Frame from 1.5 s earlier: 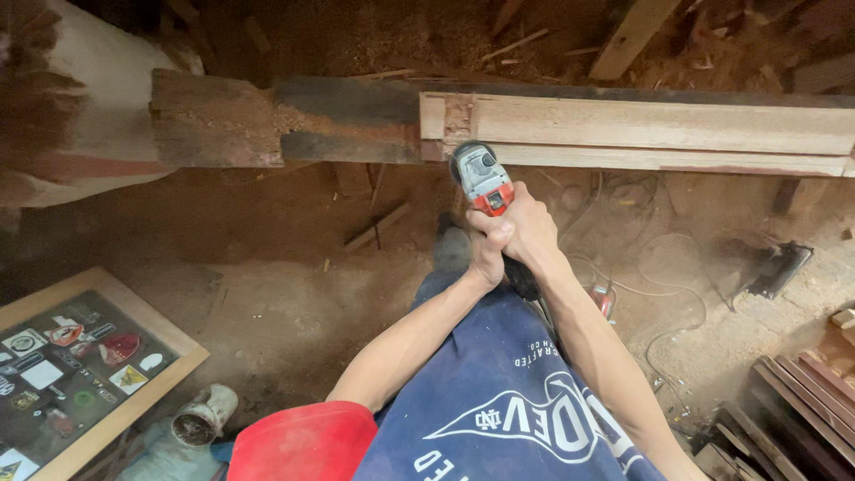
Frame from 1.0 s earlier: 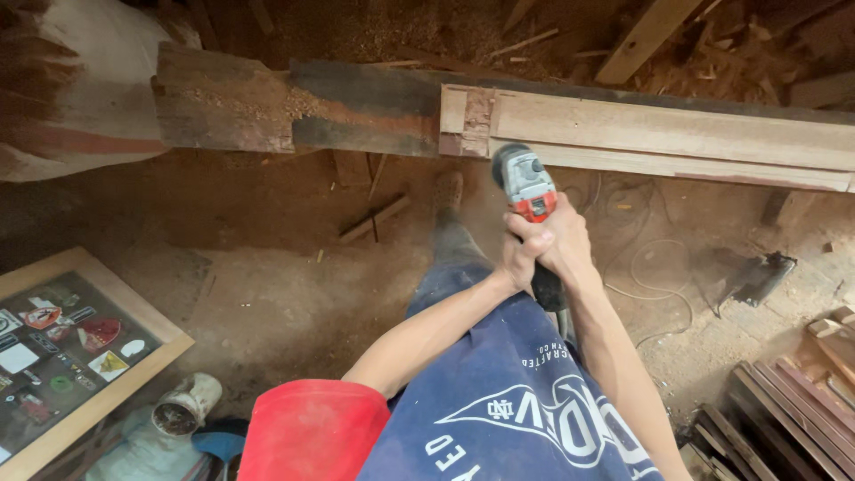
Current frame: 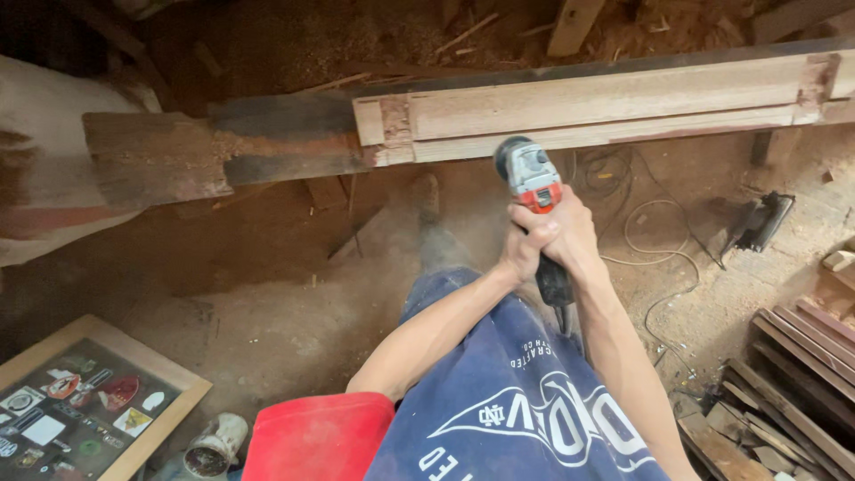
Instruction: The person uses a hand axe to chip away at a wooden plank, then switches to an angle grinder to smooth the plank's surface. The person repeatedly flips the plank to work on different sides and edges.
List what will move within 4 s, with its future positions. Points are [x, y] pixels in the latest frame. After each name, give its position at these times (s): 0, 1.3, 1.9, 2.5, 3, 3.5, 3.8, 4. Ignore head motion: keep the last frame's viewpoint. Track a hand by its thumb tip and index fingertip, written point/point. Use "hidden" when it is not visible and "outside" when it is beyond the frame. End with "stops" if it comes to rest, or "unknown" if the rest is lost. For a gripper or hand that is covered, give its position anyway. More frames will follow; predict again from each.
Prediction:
orange and grey angle grinder: [541, 199] [546, 186] [687, 175] [785, 173] [620, 169] [668, 172] [712, 166] [642, 173]
pale notched wooden plank: [608, 107] [608, 107] [608, 107] [608, 107] [608, 107] [610, 88] [613, 87] [585, 95]
left hand: [552, 226]/[554, 201] [559, 217]/[559, 190] [708, 204]/[696, 171] [804, 203]/[791, 180] [544, 147]/[520, 68] [439, 145]/[459, 71] [499, 126]/[475, 60] [513, 97]/[485, 59]
right hand: [512, 212]/[542, 199] [518, 198]/[558, 184] [660, 182]/[687, 174] [755, 176]/[778, 174] [603, 182]/[636, 153] [639, 177]/[673, 165] [677, 166]/[706, 161] [617, 181]/[655, 159]

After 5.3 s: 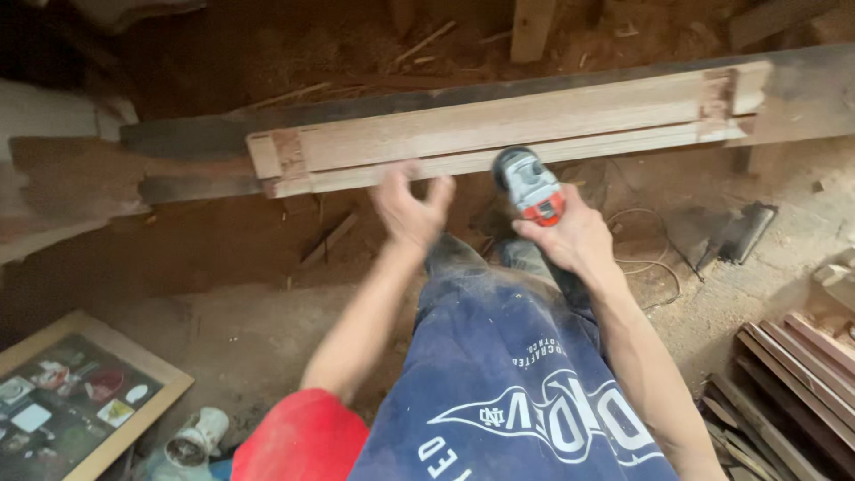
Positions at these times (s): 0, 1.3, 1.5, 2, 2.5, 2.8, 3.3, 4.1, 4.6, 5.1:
orange and grey angle grinder: [544, 210] [466, 233] [404, 235] [401, 235] [533, 232] [570, 230] [376, 228] [495, 224] [381, 231] [281, 253]
left hand: [444, 177]/[419, 166] [481, 256]/[485, 229] [418, 254]/[423, 229] [414, 255]/[424, 229] [546, 253]/[547, 227] [586, 250]/[591, 224] [393, 244]/[399, 218] [513, 246]/[518, 215] [397, 252]/[405, 230] [288, 272]/[305, 240]
right hand: [516, 224]/[555, 187] [439, 250]/[480, 218] [378, 256]/[418, 220] [381, 257]/[422, 226] [502, 244]/[540, 223] [536, 235]/[570, 218] [351, 255]/[395, 209] [464, 233]/[501, 210] [354, 256]/[400, 218] [261, 275]/[306, 232]

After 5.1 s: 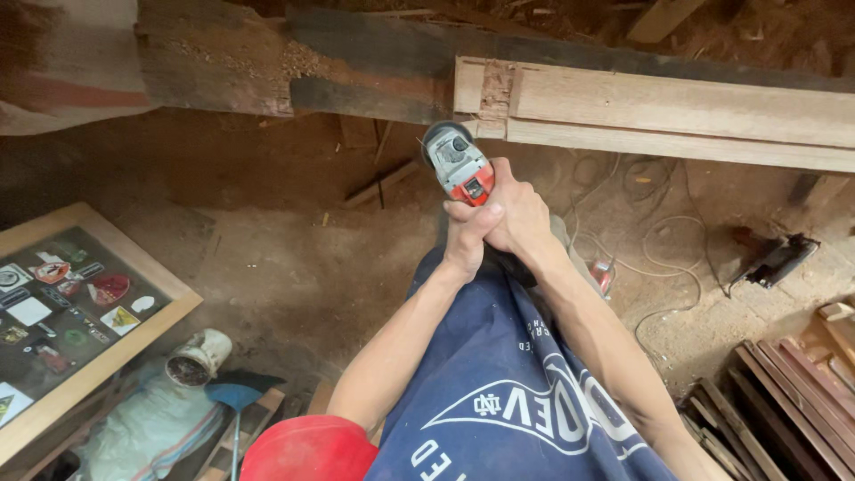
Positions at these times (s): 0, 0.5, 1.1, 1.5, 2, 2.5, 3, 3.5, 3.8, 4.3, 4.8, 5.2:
orange and grey angle grinder: [473, 188] [499, 194] [501, 195] [575, 205] [567, 201] [674, 213] [713, 217] [542, 184] [589, 202] [721, 231] [623, 205] [550, 191]
left hand: [494, 211]/[494, 180] [519, 220]/[520, 192] [523, 219]/[520, 190] [595, 231]/[593, 209] [587, 226]/[589, 202] [699, 237]/[695, 217] [741, 243]/[738, 217] [562, 206]/[562, 181] [610, 227]/[610, 209] [747, 258]/[745, 232] [643, 231]/[640, 208] [568, 218]/[570, 199]
right hand: [449, 208]/[493, 172] [470, 213]/[516, 177] [473, 210]/[520, 175] [543, 213]/[586, 190] [536, 211]/[578, 188] [637, 214]/[672, 206] [676, 216]/[704, 210] [515, 201]/[559, 179] [560, 213]/[600, 195] [686, 226]/[714, 219] [591, 212]/[629, 198] [521, 207]/[564, 189]

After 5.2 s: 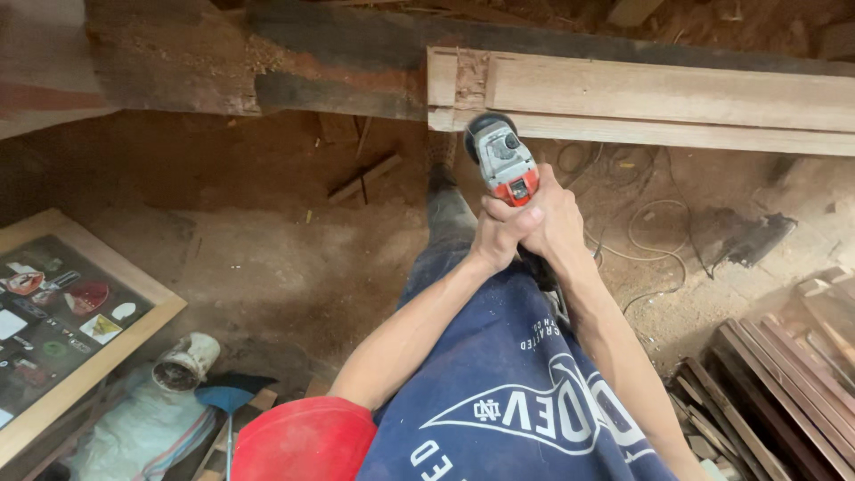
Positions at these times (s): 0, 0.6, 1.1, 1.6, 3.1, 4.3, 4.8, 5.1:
orange and grey angle grinder: [517, 188] [606, 199] [588, 185] [769, 193] [715, 173] outside [751, 193] [750, 147]
pale notched wooden plank: [681, 104] [681, 104] [681, 104] [681, 104] [681, 104] [681, 104] [681, 104] [698, 91]
left hand: [535, 215]/[538, 196] [626, 225]/[628, 201] [608, 211]/[606, 189] [794, 222]/[786, 202] [736, 200]/[724, 182] outside [745, 229]/[717, 194] [631, 86]/[623, 54]
right hand: [488, 206]/[532, 185] [569, 205]/[608, 184] [558, 201]/[600, 180] [738, 201]/[769, 193] [691, 184]/[726, 166] outside [727, 201]/[749, 180] [728, 156]/[741, 147]

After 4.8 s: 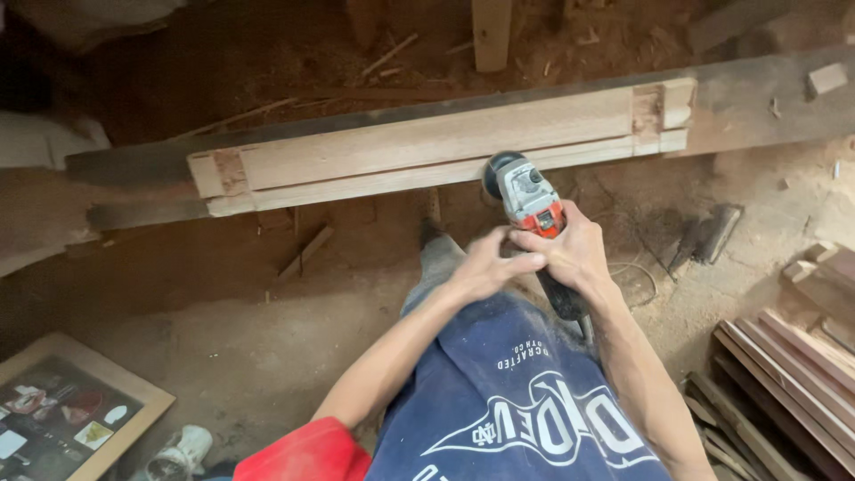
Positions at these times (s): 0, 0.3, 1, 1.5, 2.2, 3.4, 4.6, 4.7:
orange and grey angle grinder: [542, 220] [528, 179] [641, 167] [588, 185] [539, 176] [432, 194] [443, 180] [411, 178]
pale notched wooden plank: [444, 147] [447, 145] [463, 137] [461, 143] [455, 148] [429, 162] [417, 155] [415, 154]
left hand: [540, 257]/[527, 224] [409, 149]/[391, 125] [416, 140]/[397, 116] [415, 142]/[396, 120] [411, 144]/[397, 123] [253, 175]/[208, 166] [242, 179]/[213, 163] [239, 179]/[214, 161]
right hand: [515, 234]/[546, 207] [503, 194]/[530, 178] [606, 173]/[629, 160] [565, 200]/[595, 176] [518, 196]/[549, 161] [403, 210]/[441, 183] [416, 194]/[432, 175] [383, 195]/[401, 173]

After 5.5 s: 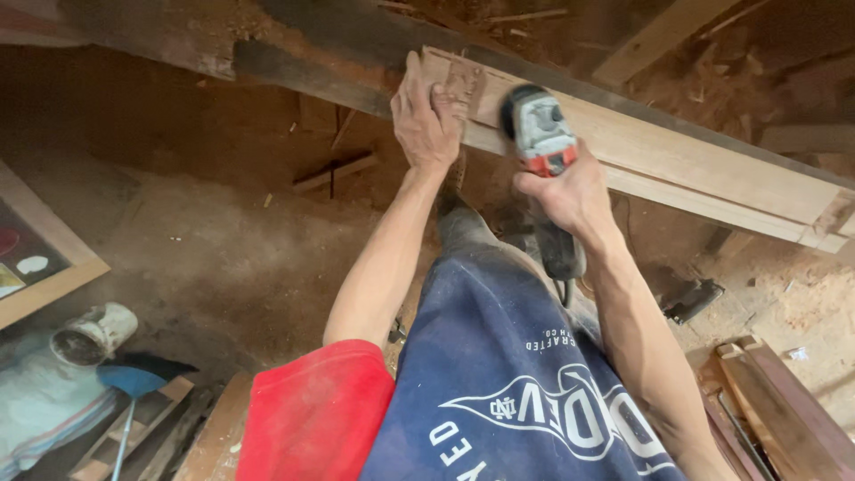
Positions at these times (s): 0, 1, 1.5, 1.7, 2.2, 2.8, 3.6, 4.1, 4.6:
orange and grey angle grinder: [550, 162] [529, 141] [629, 190] [711, 228] [838, 275] [823, 205] [713, 173] [674, 236] [627, 281]
pale notched wooden plank: [641, 151] [659, 161] [662, 171] [644, 165] [617, 140] [518, 110] [438, 148] [430, 308] [417, 378]
left hand: [438, 87]/[411, 54] [443, 88]/[419, 54] [467, 100]/[420, 63] [452, 92]/[406, 60] [566, 138]/[548, 99] [567, 163]/[614, 111] [587, 199]/[584, 199] [499, 355]/[498, 299] [465, 405]/[470, 357]
right hand: [522, 178]/[554, 148] [505, 157]/[542, 128] [599, 200]/[629, 178] [679, 235]/[697, 221] outside/[828, 256] [845, 214]/[810, 184] [722, 186]/[701, 166] [677, 249]/[660, 231] [631, 296]/[615, 275]

